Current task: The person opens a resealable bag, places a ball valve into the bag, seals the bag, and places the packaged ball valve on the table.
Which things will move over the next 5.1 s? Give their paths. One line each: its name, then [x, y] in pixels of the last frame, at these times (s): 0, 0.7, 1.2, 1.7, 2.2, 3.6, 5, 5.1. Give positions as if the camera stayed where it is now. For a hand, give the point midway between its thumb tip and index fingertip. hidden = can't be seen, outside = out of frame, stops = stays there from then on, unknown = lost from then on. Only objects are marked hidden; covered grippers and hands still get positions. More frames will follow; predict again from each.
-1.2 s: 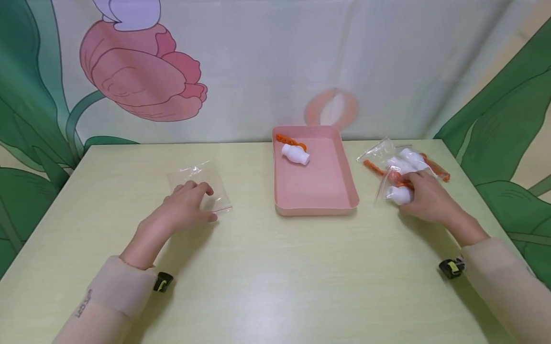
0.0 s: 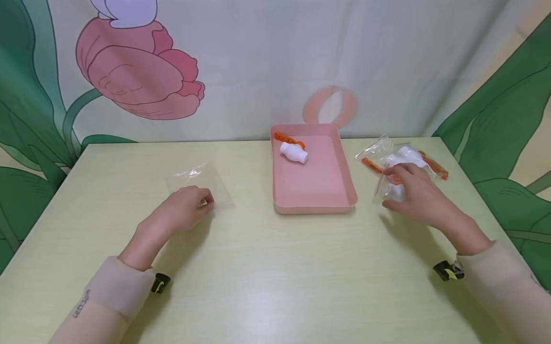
clear resealable bag with red strip: [201, 186] [205, 192] [217, 192] [233, 195] [246, 198] [255, 203] [267, 204] [267, 204]
left hand: [214, 204] [218, 203] [226, 202] [239, 205] [254, 208] [275, 212] [275, 204] [274, 204]
right hand: [366, 186] [342, 190] [322, 194] [299, 210] [283, 218] [285, 197] [293, 188] [294, 187]

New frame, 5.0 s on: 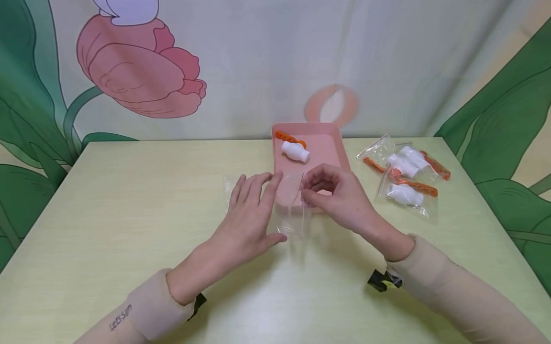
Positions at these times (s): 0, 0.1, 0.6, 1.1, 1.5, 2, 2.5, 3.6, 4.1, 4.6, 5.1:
right hand: [294, 187] [295, 186] [291, 194] [286, 196] [282, 196] [288, 198] [297, 190] [286, 198] [291, 197] [301, 187] [302, 170]

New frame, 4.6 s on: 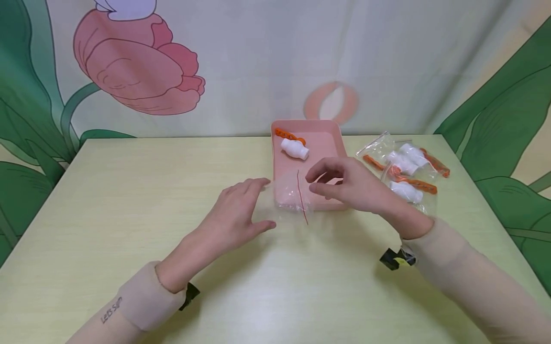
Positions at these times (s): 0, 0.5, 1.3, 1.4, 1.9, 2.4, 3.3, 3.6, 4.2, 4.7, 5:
clear resealable bag with red strip: [275, 200] [276, 202] [281, 208] [282, 208] [287, 209] [287, 209] [285, 211] [284, 210] [282, 209] [279, 206] [274, 203]
left hand: [266, 200] [267, 203] [272, 207] [273, 208] [277, 208] [277, 208] [275, 209] [274, 208] [274, 207] [271, 204] [268, 203]
right hand: [300, 184] [302, 167] [293, 153] [294, 152] [286, 157] [292, 154] [292, 155] [295, 151] [292, 144] [297, 141] [300, 140]

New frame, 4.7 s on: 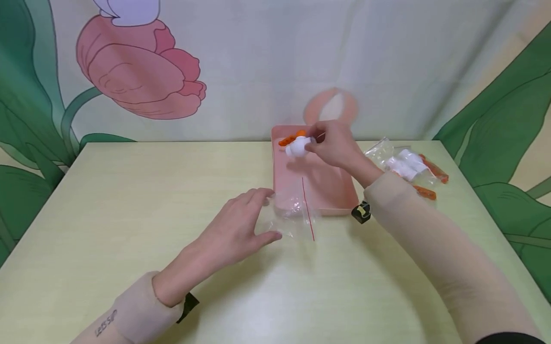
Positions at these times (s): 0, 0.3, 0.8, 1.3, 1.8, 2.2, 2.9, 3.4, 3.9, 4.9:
clear resealable bag with red strip: [279, 211] [274, 208] [266, 203] [260, 200] [254, 197] [250, 194] [254, 195] [261, 196] [268, 197] [276, 201]
white ball valve with orange handle: [299, 144] [301, 144] [312, 143] [318, 153] [319, 157] [319, 161] [314, 170] [307, 175] [302, 179] [287, 195]
left hand: [270, 209] [268, 208] [261, 202] [256, 197] [251, 194] [248, 190] [253, 190] [258, 191] [264, 194] [272, 198]
right hand: [297, 146] [300, 145] [312, 145] [318, 153] [321, 158] [321, 159] [317, 167] [312, 171] [306, 176] [293, 189]

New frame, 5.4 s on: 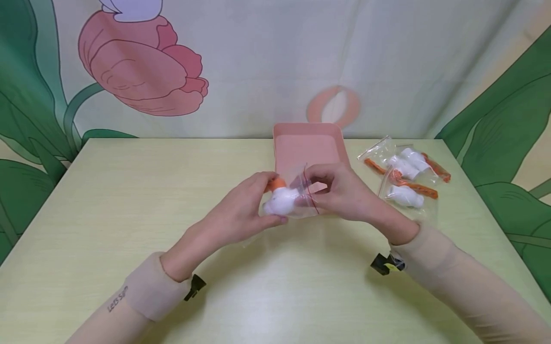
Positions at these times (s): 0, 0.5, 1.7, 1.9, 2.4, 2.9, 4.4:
clear resealable bag with red strip: [282, 200] [282, 202] [282, 201] [281, 201] [282, 196] [286, 197] [294, 208]
white ball valve with orange handle: [281, 198] [279, 201] [276, 199] [276, 199] [277, 195] [282, 197] [300, 217]
left hand: [276, 197] [276, 197] [276, 197] [275, 196] [276, 194] [280, 193] [268, 171]
right hand: [288, 196] [284, 199] [301, 178] [299, 185] [298, 195] [295, 187] [296, 190]

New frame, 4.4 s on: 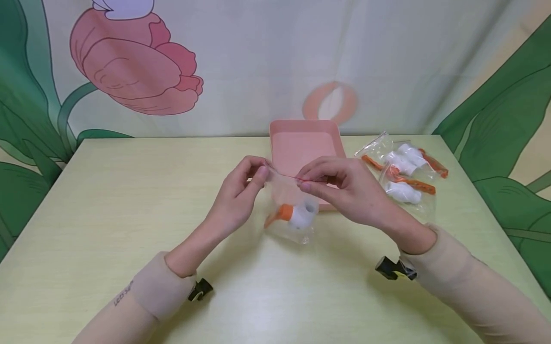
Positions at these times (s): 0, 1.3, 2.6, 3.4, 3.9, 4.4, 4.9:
clear resealable bag with red strip: [291, 205] [280, 192] [290, 194] [287, 195] [284, 199] [287, 197] [292, 204]
white ball valve with orange handle: [297, 215] [285, 202] [299, 200] [296, 203] [291, 208] [295, 208] [301, 213]
left hand: [265, 169] [265, 171] [267, 172] [271, 176] [274, 177] [272, 175] [283, 182]
right hand: [292, 187] [303, 177] [311, 173] [312, 176] [301, 182] [301, 184] [301, 187]

